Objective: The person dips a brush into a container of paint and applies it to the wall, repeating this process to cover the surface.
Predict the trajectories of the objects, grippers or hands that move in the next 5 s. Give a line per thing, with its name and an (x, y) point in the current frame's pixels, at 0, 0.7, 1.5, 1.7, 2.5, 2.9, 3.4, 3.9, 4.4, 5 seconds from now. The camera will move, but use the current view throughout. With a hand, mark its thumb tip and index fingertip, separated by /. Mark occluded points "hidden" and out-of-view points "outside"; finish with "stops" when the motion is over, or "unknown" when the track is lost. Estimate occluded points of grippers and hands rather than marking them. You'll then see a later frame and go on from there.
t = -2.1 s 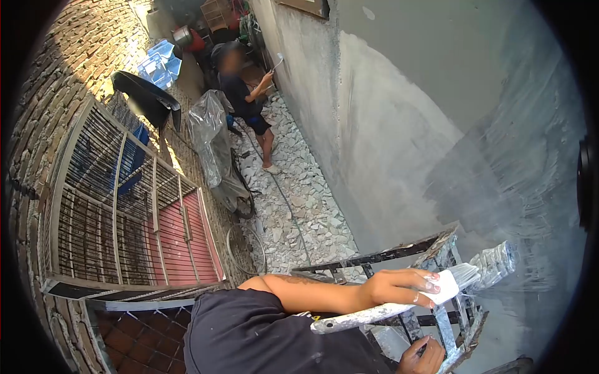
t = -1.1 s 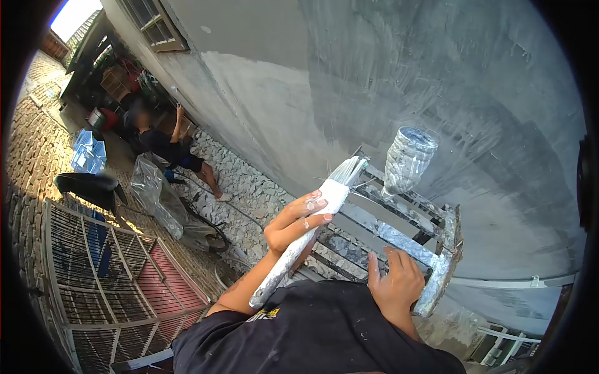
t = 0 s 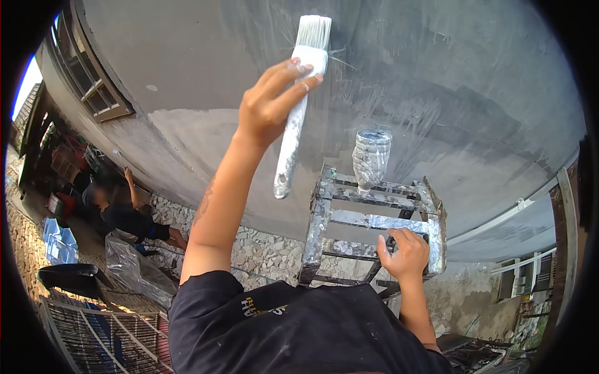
white paint-covered brush: (300, 93) (325, 150) (314, 140) (319, 145) (340, 147) (359, 147) (371, 138) (396, 140) (400, 166) (385, 165)
cut plastic bottle paint container: (372, 158) (372, 158) (372, 158) (372, 158) (422, 188) (449, 232) (453, 235) stops
left hand: (302, 87)/(317, 77) (329, 155)/(339, 151) (332, 136)/(341, 131) (332, 146)/(341, 141) (348, 160)/(351, 151) (364, 149)/(383, 144) (386, 137)/(392, 128) (393, 142)/(400, 138) (394, 174)/(400, 170) (374, 176)/(379, 171)
right hand: (381, 238)/(390, 233) (386, 239)/(391, 234) (384, 237)/(390, 232) (383, 202)/(402, 183) (399, 205)/(427, 186) (425, 247)/(456, 221) (430, 250)/(458, 224) (430, 251)/(459, 224) unknown

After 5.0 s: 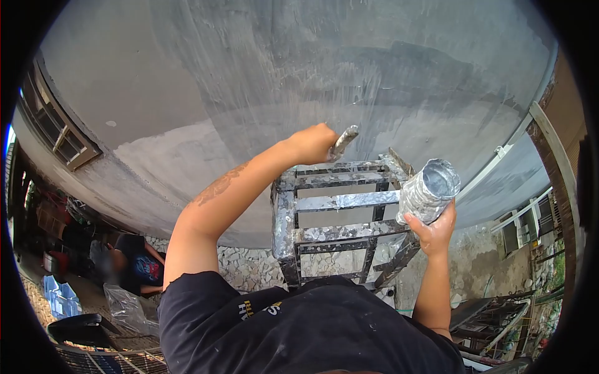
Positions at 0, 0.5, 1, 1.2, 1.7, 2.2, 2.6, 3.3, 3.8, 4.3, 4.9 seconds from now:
white paint-covered brush: (341, 144) (326, 130) (308, 138) (293, 117) (292, 142) (312, 127) (366, 144) (378, 142) (402, 134) (425, 115) (405, 69)
cut plastic bottle paint container: (429, 192) (428, 194) (428, 195) (427, 195) (424, 194) (425, 194) (430, 196) (440, 198) (440, 198) (440, 197) (433, 197)
left hand: (332, 157)/(336, 151) (315, 132)/(324, 126) (300, 148)/(306, 142) (293, 124)/(299, 116) (292, 149)/(298, 143) (319, 142)/(323, 131) (356, 152)/(361, 148) (369, 153)/(371, 147) (394, 143)/(397, 137) (416, 116)/(421, 111) (399, 77)/(402, 69)

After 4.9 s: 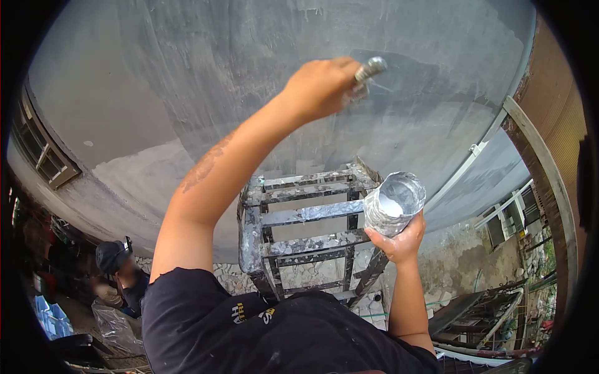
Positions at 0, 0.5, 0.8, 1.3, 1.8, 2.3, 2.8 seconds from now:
white paint-covered brush: (362, 78) (287, 90) (269, 53) (289, 53) (304, 93) (306, 56) (279, 163)
cut plastic bottle paint container: (393, 205) (393, 205) (394, 204) (392, 206) (393, 206) (393, 207) (379, 174)
left hand: (356, 86)/(359, 78) (287, 99)/(293, 90) (284, 73)/(292, 56) (294, 51)/(299, 42) (292, 108)/(300, 98) (300, 60)/(307, 58) (272, 155)/(286, 151)
right hand: (365, 230)/(398, 194) (368, 230)/(400, 193) (366, 230)/(398, 194) (366, 231)/(398, 193) (366, 232)/(398, 193) (365, 232)/(399, 194) (364, 195)/(384, 163)

